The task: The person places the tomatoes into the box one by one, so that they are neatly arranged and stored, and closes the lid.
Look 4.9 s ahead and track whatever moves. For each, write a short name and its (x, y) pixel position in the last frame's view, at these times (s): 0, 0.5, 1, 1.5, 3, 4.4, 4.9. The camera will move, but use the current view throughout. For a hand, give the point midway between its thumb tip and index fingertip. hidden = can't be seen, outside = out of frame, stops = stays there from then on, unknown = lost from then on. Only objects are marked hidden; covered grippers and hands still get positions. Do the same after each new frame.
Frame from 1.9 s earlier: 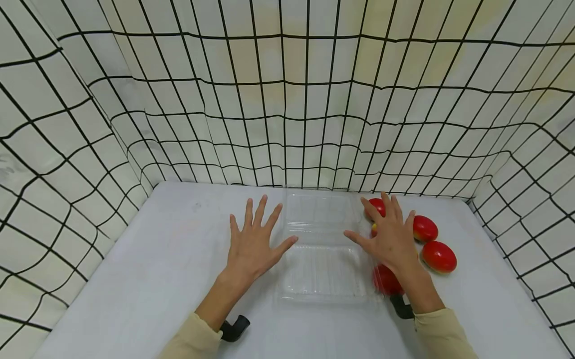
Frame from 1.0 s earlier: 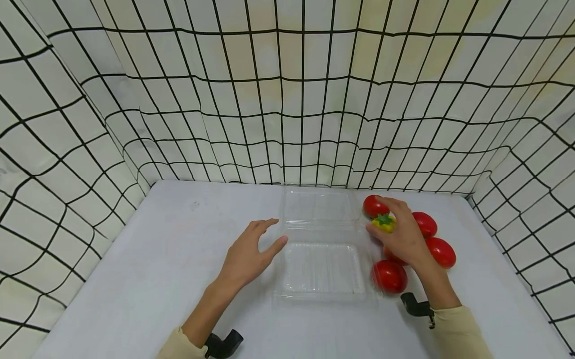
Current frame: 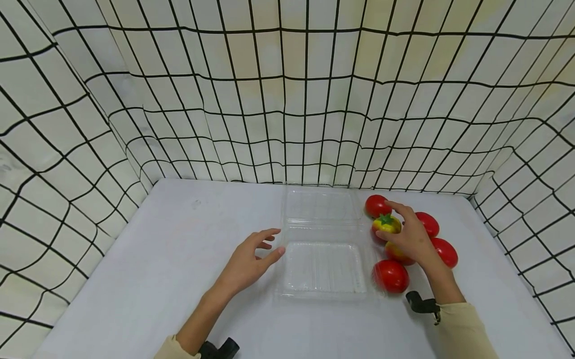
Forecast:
red-yellow tomato with green stem: (385, 227) (385, 227) (385, 228) (385, 225) (361, 215) (341, 224) (332, 229)
right hand: (370, 218) (371, 220) (370, 221) (370, 220) (350, 209) (329, 222) (322, 226)

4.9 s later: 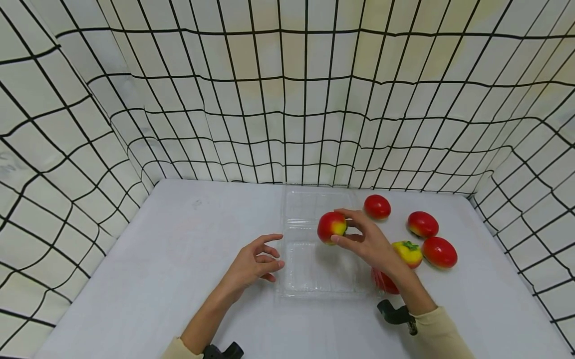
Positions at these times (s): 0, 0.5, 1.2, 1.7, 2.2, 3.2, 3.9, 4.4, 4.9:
red-yellow tomato with green stem: (332, 227) (323, 235) (316, 239) (309, 241) (304, 244) stops
right hand: (322, 225) (313, 231) (304, 237) (300, 238) (295, 241) (290, 243) (288, 243) (291, 242) (306, 236)

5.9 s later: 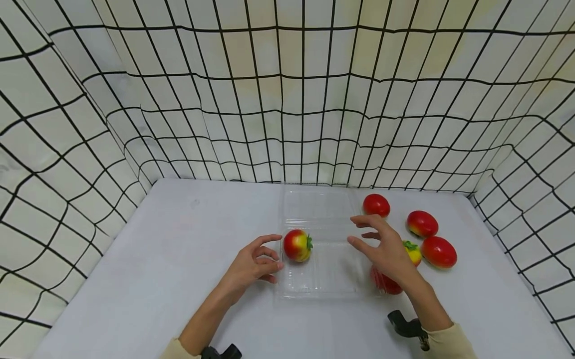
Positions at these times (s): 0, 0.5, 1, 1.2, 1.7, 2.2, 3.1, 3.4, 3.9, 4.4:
red-yellow tomato with green stem: (410, 253) (410, 253) (410, 253) (410, 253) (410, 253) (410, 253) (403, 248) (403, 246) (403, 238) (396, 231)
right hand: (338, 229) (360, 229) (377, 232) (382, 231) (389, 236) (389, 241) (387, 238) (387, 235) (388, 226) (381, 226)

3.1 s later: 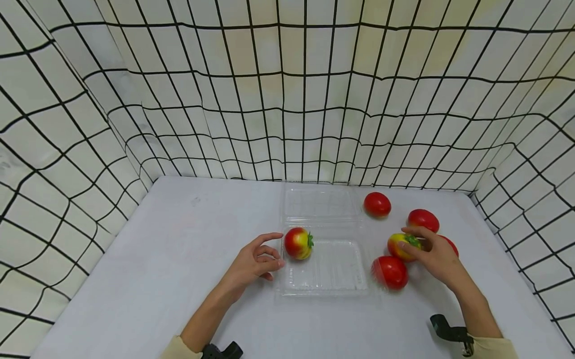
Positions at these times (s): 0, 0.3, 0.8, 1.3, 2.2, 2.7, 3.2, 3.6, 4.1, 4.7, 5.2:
red-yellow tomato with green stem: (404, 246) (404, 244) (404, 236) (398, 230) (383, 232) (376, 232) (372, 234) (363, 235) (354, 238) (345, 242) (339, 248)
right hand: (388, 237) (388, 233) (389, 224) (382, 225) (370, 229) (363, 230) (358, 231) (351, 233) (343, 234) (333, 240) (327, 245)

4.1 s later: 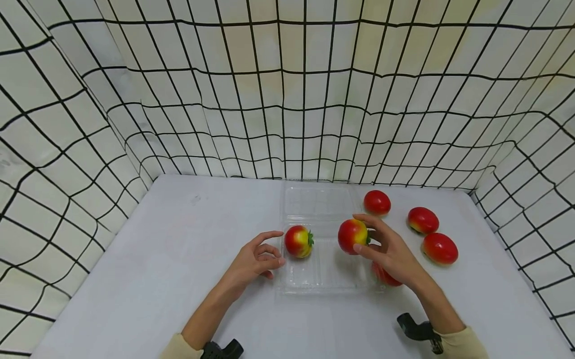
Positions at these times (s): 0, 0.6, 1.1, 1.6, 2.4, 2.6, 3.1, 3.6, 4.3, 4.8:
red-yellow tomato with green stem: (353, 236) (343, 240) (338, 246) (330, 251) (319, 256) (317, 257) (311, 261) (308, 266) (300, 270) (299, 270)
right hand: (342, 233) (333, 238) (326, 244) (318, 247) (308, 252) (306, 253) (301, 256) (297, 261) (293, 264) (293, 263)

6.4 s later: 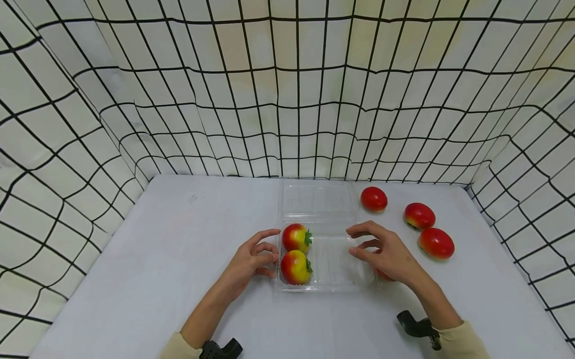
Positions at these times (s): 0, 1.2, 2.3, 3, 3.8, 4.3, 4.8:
red tomato: (384, 272) (384, 272) (388, 264) (389, 257) (393, 244) (393, 237) (387, 235)
right hand: (337, 241) (366, 238) (373, 261) (377, 256) (379, 242) (381, 236) (376, 234)

